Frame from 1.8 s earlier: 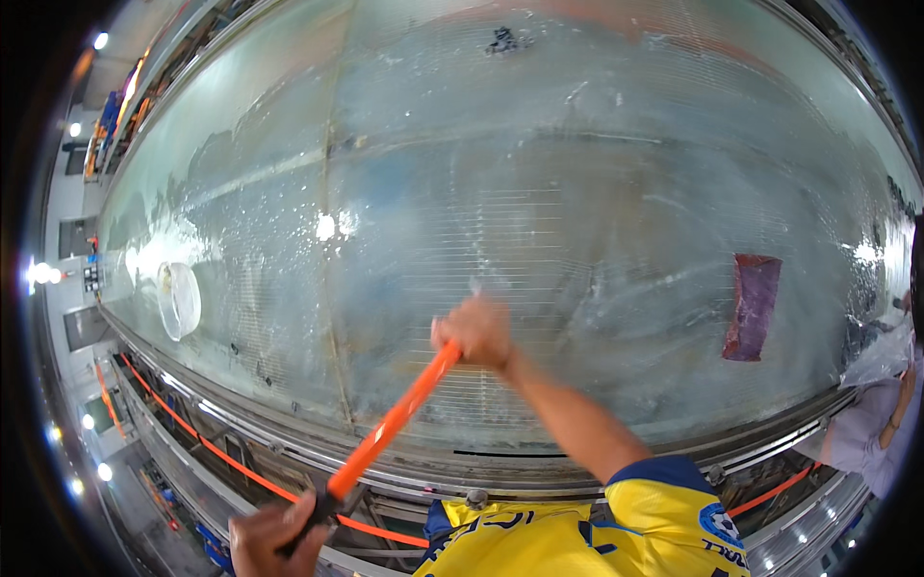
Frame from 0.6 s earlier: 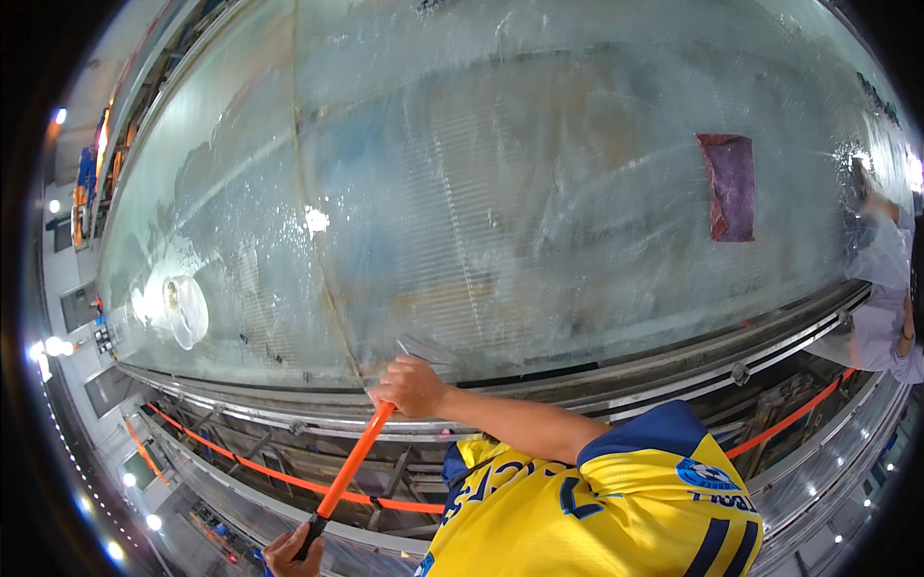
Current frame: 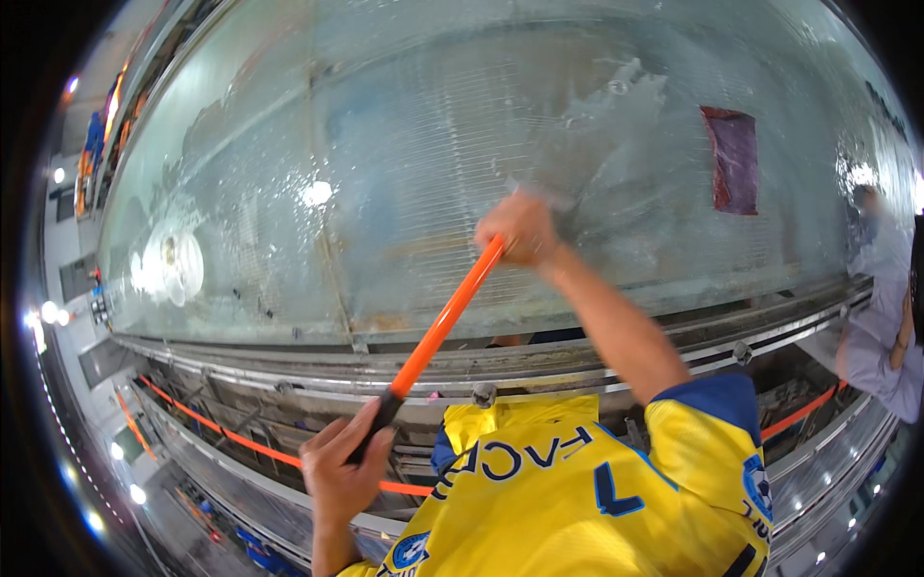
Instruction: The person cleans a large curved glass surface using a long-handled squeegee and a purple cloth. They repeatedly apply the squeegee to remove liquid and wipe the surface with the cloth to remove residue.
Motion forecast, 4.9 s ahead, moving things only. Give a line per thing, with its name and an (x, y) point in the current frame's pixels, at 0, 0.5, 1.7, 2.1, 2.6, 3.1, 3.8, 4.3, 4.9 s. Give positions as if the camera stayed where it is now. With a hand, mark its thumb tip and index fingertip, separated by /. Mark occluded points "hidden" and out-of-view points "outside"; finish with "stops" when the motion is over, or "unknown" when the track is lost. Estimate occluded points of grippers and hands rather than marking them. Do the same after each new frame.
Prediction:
orange-handled squeegee: (450, 314) (396, 391) (534, 339) (420, 414) (451, 441) (443, 392) (519, 352) (404, 193) (437, 212)
left hand: (384, 434)/(373, 405) (341, 489)/(326, 465) (468, 428)/(451, 406) (377, 504)/(355, 492) (431, 545)/(406, 535) (404, 503)/(383, 487) (462, 451)/(448, 425) (369, 293)/(350, 288) (440, 336)/(412, 315)
right hand: (477, 246)/(490, 248) (418, 289)/(430, 291) (582, 270)/(595, 287) (445, 351)/(456, 350) (465, 366)/(471, 363) (462, 326)/(475, 322) (562, 291)/(571, 295) (418, 128)/(425, 124) (597, 89)/(598, 44)

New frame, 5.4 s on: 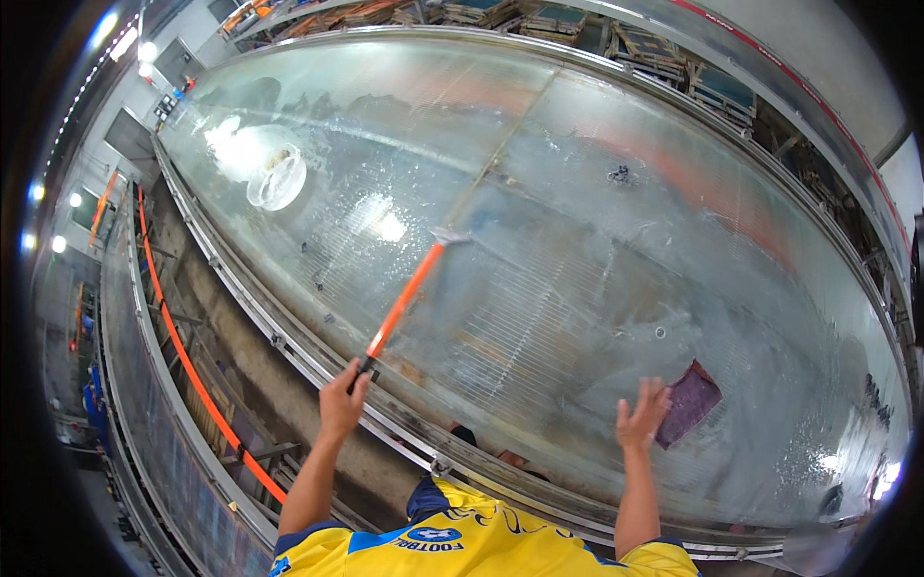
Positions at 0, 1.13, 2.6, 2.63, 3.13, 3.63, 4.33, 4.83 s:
orange-handled squeegee: (404, 303) (356, 228) stops
purple cloth: (687, 404) (538, 185) (494, 272) (497, 270) (496, 274) (488, 263) (608, 298) (462, 310)
left hand: (366, 378)/(358, 361) (400, 263)/(398, 240) (400, 267)/(397, 245) (400, 265)/(397, 244) (401, 263)/(398, 243) (403, 263)/(399, 242) (406, 267)/(399, 241) (466, 348)/(477, 310)
right hand: (619, 403)/(650, 380) (519, 196)/(519, 179) (497, 287)/(486, 272) (498, 279)/(488, 264) (495, 285)/(483, 271) (500, 279)/(485, 263) (595, 297)/(597, 279) (524, 365)/(529, 346)

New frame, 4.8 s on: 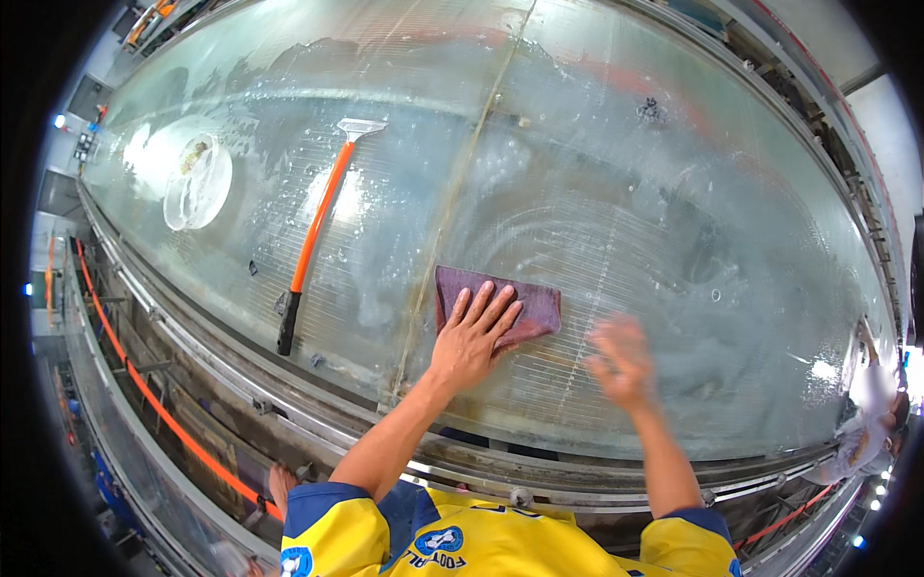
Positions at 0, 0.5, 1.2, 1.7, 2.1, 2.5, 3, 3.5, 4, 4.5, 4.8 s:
purple cloth: (498, 306) (481, 287) (489, 212) (492, 278) (486, 239) (564, 325) (568, 259) (559, 225) (562, 253) (555, 253) (549, 300)
left hand: (510, 351)/(517, 302) (500, 295)/(499, 269) (506, 258)/(508, 236) (505, 279)/(512, 256) (497, 269)/(506, 234) (572, 357)/(598, 336) (568, 308)/(581, 287) (561, 291)/(577, 271) (575, 269)/(587, 240) (555, 276)/(573, 249) (563, 334)/(585, 298)
right hand: (589, 359)/(591, 335) (665, 415)/(687, 386) (669, 413)/(690, 384) (668, 418)/(690, 387) stops

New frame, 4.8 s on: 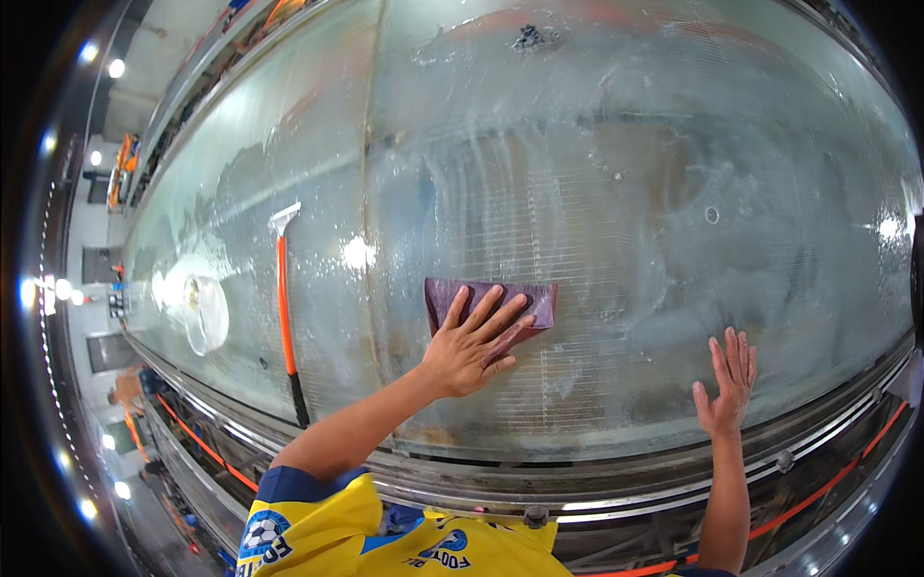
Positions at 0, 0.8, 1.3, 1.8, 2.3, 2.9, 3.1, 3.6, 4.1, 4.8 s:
purple cloth: (489, 307) (498, 266) (497, 306) (685, 294) (680, 286) (537, 392) (517, 271) (528, 283) (548, 383) (557, 366)
left hand: (522, 336)/(532, 287) (534, 275)/(532, 229) (523, 331)/(529, 281) (685, 334)/(708, 297) (699, 323)/(708, 281) (562, 413)/(576, 377) (562, 292)/(560, 249) (566, 309)/(567, 266) (583, 398)/(589, 360) (584, 391)/(596, 353)
right hand: (700, 381)/(716, 340) (697, 382)/(713, 338) (698, 381)/(714, 338) (704, 374)/(726, 333) (717, 356)/(742, 321) (711, 351)/(730, 315) (704, 351)/(721, 312) (702, 361)/(721, 323) (703, 350)/(724, 312) unknown

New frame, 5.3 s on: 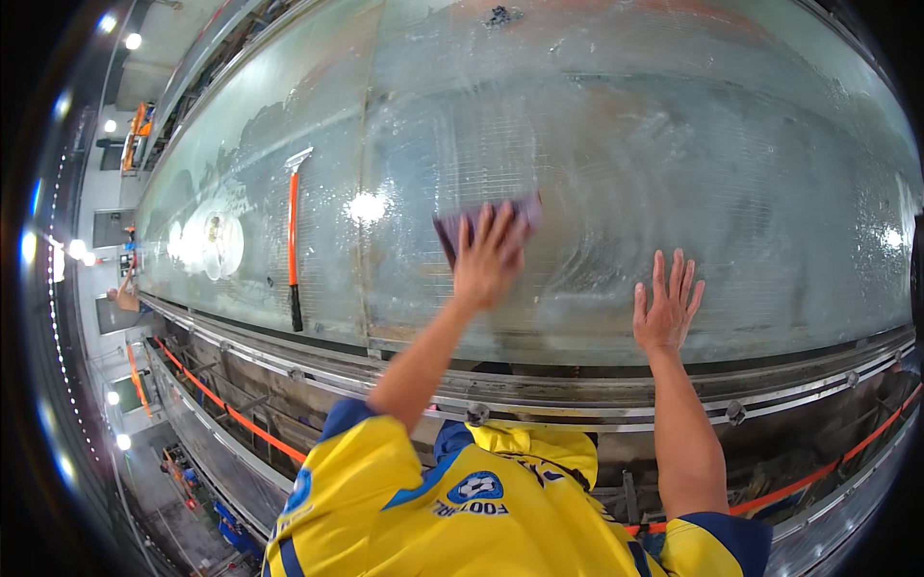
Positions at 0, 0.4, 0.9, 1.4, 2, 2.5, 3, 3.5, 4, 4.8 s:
purple cloth: (488, 231) (494, 133) (502, 287) (521, 147) (408, 313) (417, 291) (422, 313) (428, 313) (389, 171) (441, 236)
left hand: (519, 250)/(520, 213) (520, 164)/(528, 132) (519, 320)/(534, 285) (566, 171)/(567, 136) (427, 330)/(421, 296) (437, 310)/(443, 275) (451, 324)/(447, 289) (457, 326)/(448, 293) (424, 159)/(410, 133) (464, 257)/(463, 217)

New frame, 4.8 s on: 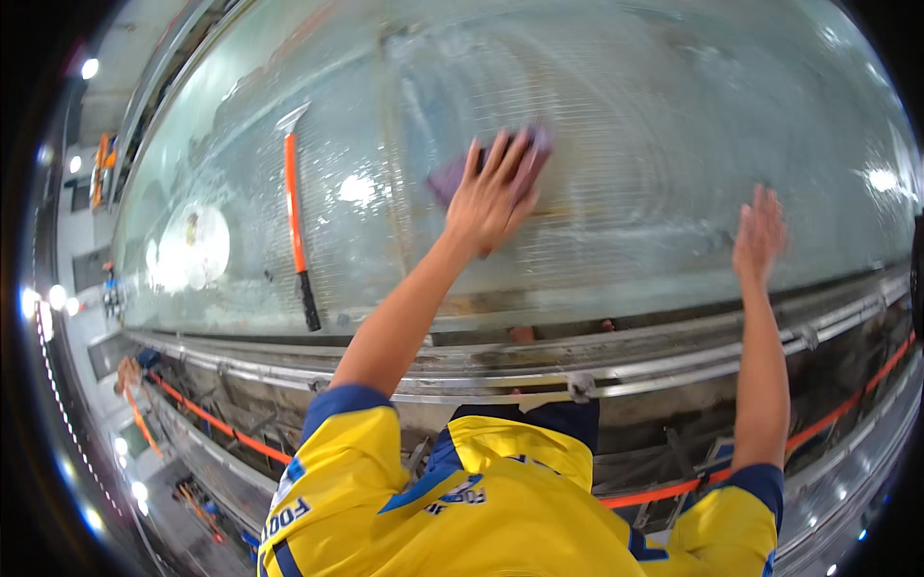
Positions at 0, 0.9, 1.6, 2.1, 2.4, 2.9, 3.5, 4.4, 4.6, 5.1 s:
purple cloth: (491, 173) (752, 218) (441, 256) (561, 133) (496, 23) (632, 38) (381, 133) outside (570, 55) (649, 8)
left hand: (524, 195)/(516, 149) (769, 247)/(780, 216) (492, 248)/(453, 212) (600, 140)/(587, 99) (560, 26)/(546, 0) (660, 40)/(653, 13) (400, 108)/(371, 97) outside (605, 77)/(603, 45) (684, 22)/outside
right hand: (741, 206)/(757, 183) (790, 249)/(803, 235) (558, 173)/(546, 136) (758, 164)/(769, 131) (752, 169)/(765, 131) (776, 165)/(799, 149) (801, 161)/(819, 145) (800, 140)/(813, 122) (803, 145)/(817, 128) (797, 130)/(803, 106)

